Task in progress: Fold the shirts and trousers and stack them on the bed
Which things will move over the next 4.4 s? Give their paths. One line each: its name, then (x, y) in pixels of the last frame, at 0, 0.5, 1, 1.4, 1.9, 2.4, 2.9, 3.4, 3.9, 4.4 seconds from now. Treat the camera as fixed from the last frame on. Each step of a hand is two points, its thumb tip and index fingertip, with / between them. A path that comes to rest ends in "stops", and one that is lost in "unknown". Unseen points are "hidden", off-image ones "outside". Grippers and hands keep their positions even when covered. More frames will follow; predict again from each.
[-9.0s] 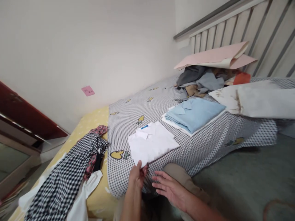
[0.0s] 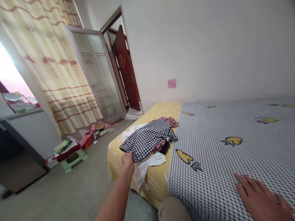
black and white checkered trousers: hidden (189, 153) (194, 167) (195, 167) (196, 167) (206, 171) stops

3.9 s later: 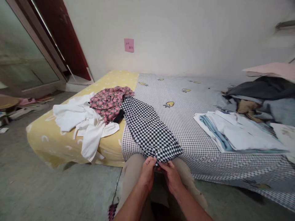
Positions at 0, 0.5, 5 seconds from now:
left hand: (157, 157)/(155, 164) (160, 158)/(156, 154) unknown
right hand: (159, 162)/(160, 161) (153, 166)/(157, 171) (210, 99)/(203, 97)

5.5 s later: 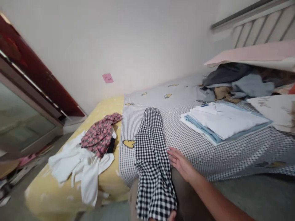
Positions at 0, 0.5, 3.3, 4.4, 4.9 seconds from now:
black and white checkered trousers: hidden (154, 162) (146, 152) hidden hidden
right hand: (170, 152)/(169, 148) (167, 199)/(161, 201) (159, 119)/(159, 118) (177, 136)/(178, 133) unknown

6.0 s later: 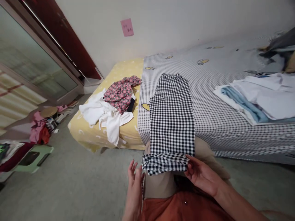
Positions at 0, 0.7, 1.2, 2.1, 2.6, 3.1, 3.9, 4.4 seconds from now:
black and white checkered trousers: (171, 123) (169, 120) (171, 120) (170, 125) (168, 120) (167, 116) stops
left hand: (139, 167)/(133, 162) (151, 154)/(151, 147) (151, 158)/(147, 146) (147, 170)/(148, 169) unknown
right hand: (184, 158)/(186, 157) (176, 141)/(175, 135) (166, 146)/(166, 141) (192, 166)/(191, 156) unknown

